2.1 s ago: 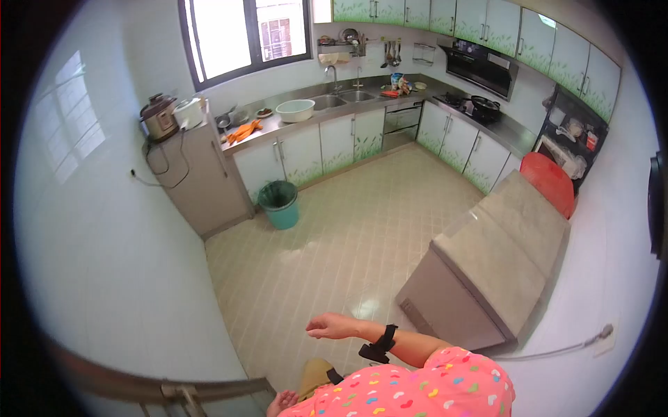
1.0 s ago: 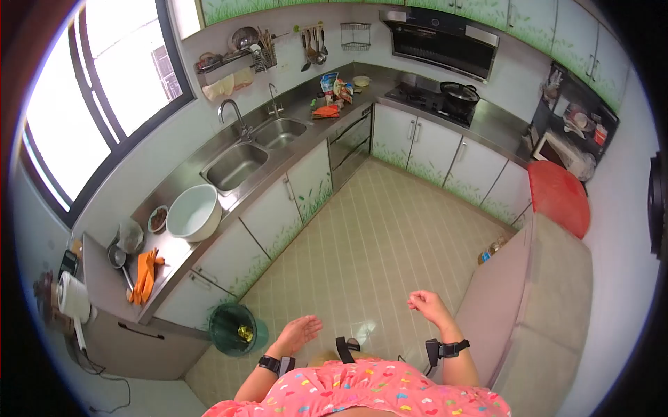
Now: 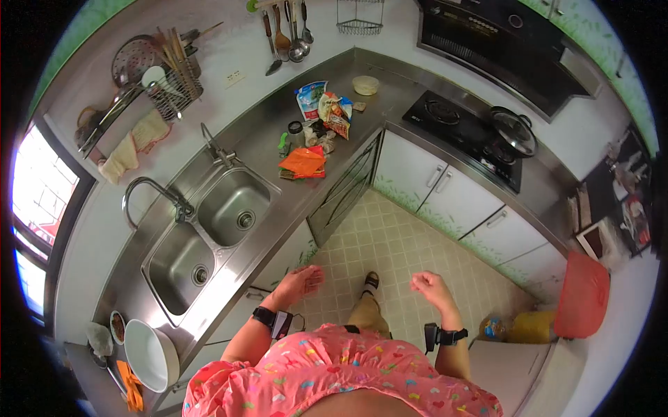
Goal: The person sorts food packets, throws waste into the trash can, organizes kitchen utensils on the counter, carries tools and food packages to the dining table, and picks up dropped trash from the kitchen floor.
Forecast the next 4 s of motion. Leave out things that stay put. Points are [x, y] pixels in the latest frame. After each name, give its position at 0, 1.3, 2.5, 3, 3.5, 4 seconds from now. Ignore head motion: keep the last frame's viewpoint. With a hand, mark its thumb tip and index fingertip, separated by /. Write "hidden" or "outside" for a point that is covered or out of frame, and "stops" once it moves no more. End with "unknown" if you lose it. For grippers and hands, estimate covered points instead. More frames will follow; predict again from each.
orange food pouch: [304, 162] [302, 167] [288, 147] [295, 138] [296, 129] [298, 128]
left hand: [310, 269]/[318, 271] [303, 175]/[291, 179] [287, 159]/[285, 157] [291, 155]/[293, 151] [282, 150]/[286, 145] [288, 146]/[290, 146]
right hand: [414, 280]/[413, 278] [342, 134]/[342, 136] [313, 123]/[309, 132] [302, 117]/[299, 125] [300, 110]/[297, 117] [296, 108]/[293, 115]

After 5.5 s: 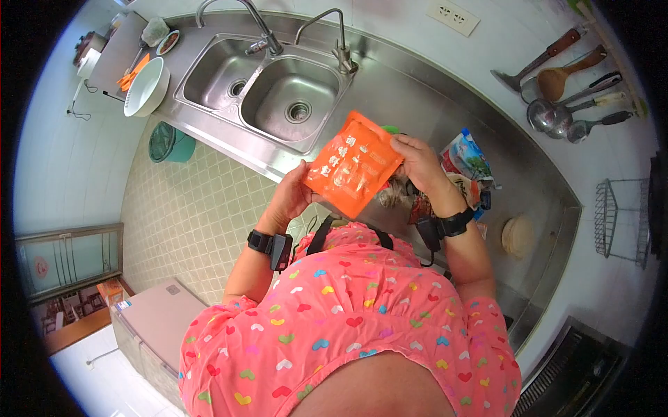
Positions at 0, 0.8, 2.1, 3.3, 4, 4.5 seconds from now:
orange food pouch: [354, 164] [291, 164] stops
red seasoning packet: [356, 191] [356, 191] [362, 176] [356, 176] [396, 162] [395, 169]
green and clear sachets: [366, 167] [366, 167] [338, 147] [337, 151] [343, 156] [342, 164]
left hand: [302, 161]/[326, 162] [280, 166]/[284, 165] [336, 155]/[321, 133] [335, 159]/[322, 136] [338, 160]/[328, 133] [341, 171]/[341, 162]
right hand: [394, 140]/[381, 141] [382, 193]/[383, 185] [369, 187]/[365, 190] [366, 177]/[368, 178] [411, 168]/[406, 160] [410, 172]/[405, 163]

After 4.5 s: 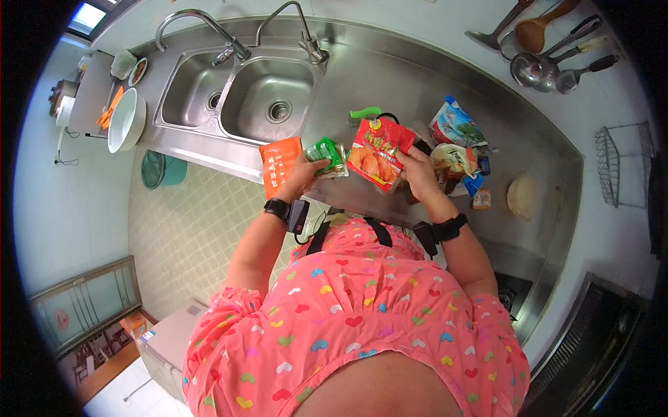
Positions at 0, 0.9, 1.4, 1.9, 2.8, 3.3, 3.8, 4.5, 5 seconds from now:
red seasoning packet: [380, 152] [353, 159] [344, 180] [330, 167] [347, 166] [365, 174] [419, 204] [415, 197] [388, 187]
green and clear sachets: [327, 156] [313, 170] [327, 187] [317, 180] [338, 179] [359, 183] [411, 198] [407, 195] [381, 189]
brown and yellow food packet: [435, 181] [435, 181] [435, 181] [437, 193] [491, 242] [504, 234] stops
small square orange sachet: [481, 199] [481, 199] [481, 199] [481, 199] [481, 199] [481, 197] [470, 192] hidden hidden
left hand: [329, 163]/[328, 153] [304, 175]/[317, 162] [323, 193]/[328, 180] [313, 183]/[316, 175] [332, 178]/[337, 170] [349, 185]/[355, 177] [405, 203]/[411, 192] [400, 197]/[406, 190] [373, 192]/[378, 184]
right hand: [399, 151]/[393, 142] [360, 166]/[356, 158] [353, 180]/[349, 175] [440, 186]/[437, 181] [499, 242]/[498, 238] [481, 198]/[494, 195] [476, 202]/[476, 199] [441, 196]/[440, 184] [465, 163]/[471, 157]

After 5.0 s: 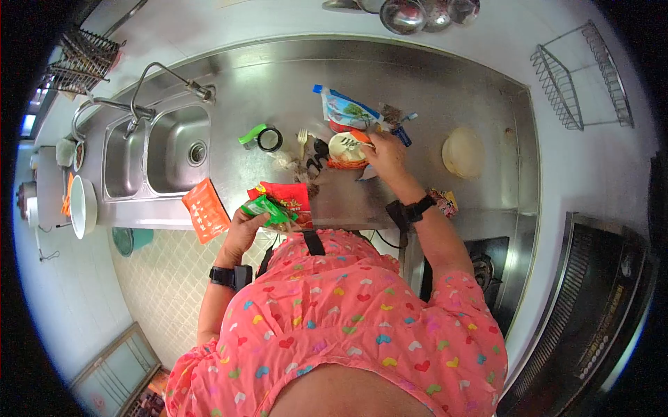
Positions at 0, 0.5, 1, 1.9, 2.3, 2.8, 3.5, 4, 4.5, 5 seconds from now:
red seasoning packet: [285, 203] [254, 197] [233, 203] [236, 198] [248, 194] [259, 200] [297, 185] [305, 168] [280, 170] [257, 168]
green and clear sachets: [267, 212] [243, 210] [223, 221] [225, 217] [234, 212] [243, 217] [279, 198] [283, 185] [257, 187] [233, 191]
cream and orange bag: [350, 149] [321, 130] [264, 41] [295, 64] stops
small blue and white bag: [368, 170] [358, 164] [296, 64] [313, 86] stops
gold and silver foil wrapper: hidden hidden [375, 136] [375, 136] hidden hidden [410, 154] [323, 195] [323, 180] [300, 170]
clear brownish sachet: [390, 114] [390, 114] [390, 114] [390, 114] [390, 114] [389, 112] [393, 132] [304, 183] [277, 186] [255, 184]
left hand: [267, 215]/[271, 205] [241, 214]/[243, 204] [223, 223]/[222, 211] [226, 221]/[223, 208] [234, 215]/[234, 200] [243, 219]/[243, 205] [279, 204]/[282, 193] [297, 194]/[300, 182] [270, 190]/[273, 181] [244, 193]/[250, 184]
right hand: [362, 147]/[368, 138] [349, 124]/[357, 118] [281, 28]/[291, 23] [408, 52]/[407, 52] [382, 157]/[393, 125] [391, 132]/[392, 113] [417, 149]/[414, 144] [328, 195]/[325, 192] [334, 171]/[329, 167] [317, 160]/[314, 148]

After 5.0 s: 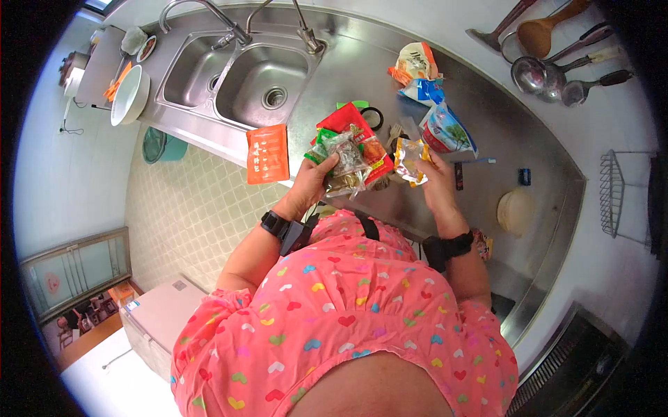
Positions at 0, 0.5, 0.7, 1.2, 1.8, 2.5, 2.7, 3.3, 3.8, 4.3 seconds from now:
red seasoning packet: [357, 139] [369, 131] [389, 139] [379, 155] [358, 163] [315, 170] [305, 173] [311, 171] [314, 172] [308, 176]
green and clear sachets: [323, 148] [343, 148] [357, 149] [342, 146] [327, 165] [279, 173] [268, 177] [275, 173] [278, 174] [273, 183]
gold and silver foil wrapper: [411, 162] [377, 164] [391, 165] [368, 170] [352, 184] [301, 195] [289, 195] [298, 194] [301, 192] [297, 196]
large blue battery: [524, 176] [524, 176] [524, 176] [532, 175] [526, 156] [456, 184] [437, 190] [420, 207] stops
black and red lighter: [458, 176] [458, 176] [458, 176] [458, 176] [458, 176] [458, 176] [458, 176] [458, 176] [459, 173] [437, 173]
left hand: [335, 156]/[342, 150] [353, 159]/[357, 151] [365, 163]/[373, 157] [357, 167]/[355, 158] [341, 182]/[338, 171] [291, 189]/[297, 180] [281, 191]/[286, 180] [287, 188]/[292, 179] [292, 188]/[296, 181] [289, 194]/[291, 186]
right hand: [417, 160]/[415, 147] [378, 173]/[379, 160] [385, 173]/[391, 162] [521, 175]/[530, 175] [515, 159]/[525, 153] [458, 191]/[461, 166] [446, 192]/[440, 174] [417, 209]/[429, 205] [456, 173]/[471, 170] [432, 177]/[430, 175]

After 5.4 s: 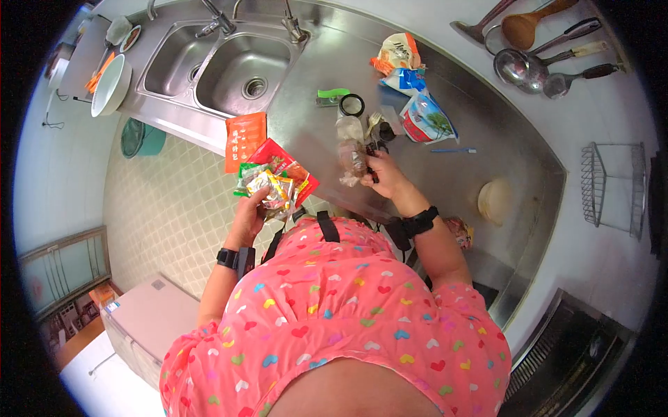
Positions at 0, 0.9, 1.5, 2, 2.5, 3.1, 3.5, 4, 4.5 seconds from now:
red seasoning packet: [284, 171] [283, 170] [281, 171] [304, 157] [304, 144] [305, 158] [301, 162] [301, 165] [316, 142]
green and clear sachets: [249, 177] [248, 179] [246, 180] [270, 162] [279, 160] [269, 163] [263, 167] [263, 170] [289, 156]
gold and silver foil wrapper: [273, 191] [272, 190] [269, 191] [296, 176] [295, 176] hidden hidden hidden hidden
black and red lighter: [372, 162] [363, 163] [394, 132] [400, 152] [325, 179] [382, 149] [389, 149] [399, 148] [410, 147]
clear plastic bag of brown spices: [353, 161] [349, 168] [363, 178] [363, 178] [363, 178] [363, 178] [363, 178] [363, 178] hidden
silvery translucent sachet: [390, 119] [390, 119] [390, 116] [366, 138] [312, 165] [298, 174] [289, 176] [289, 180] [307, 161]
cream plastic forks: [374, 121] [374, 121] [374, 121] [374, 121] [374, 121] [374, 121] [374, 121] [383, 123] [306, 176]
small round black object: [385, 131] [385, 131] [385, 131] [385, 131] [385, 131] [385, 131] [385, 131] [392, 126] [321, 175]
left hand: [266, 187]/[271, 183] [265, 188]/[269, 181] [262, 189]/[266, 182] [289, 174]/[294, 171] [300, 172]/[305, 169] [291, 175]/[293, 170] [285, 176]/[286, 170] [284, 179]/[286, 174] [305, 170]/[310, 170]
right hand: [360, 157]/[357, 157] [357, 169]/[362, 159] [395, 132]/[403, 126] [391, 144]/[389, 148] [326, 182]/[328, 175] [377, 153]/[382, 152] [400, 142]/[403, 130] [393, 131]/[395, 119] [317, 185]/[320, 165]

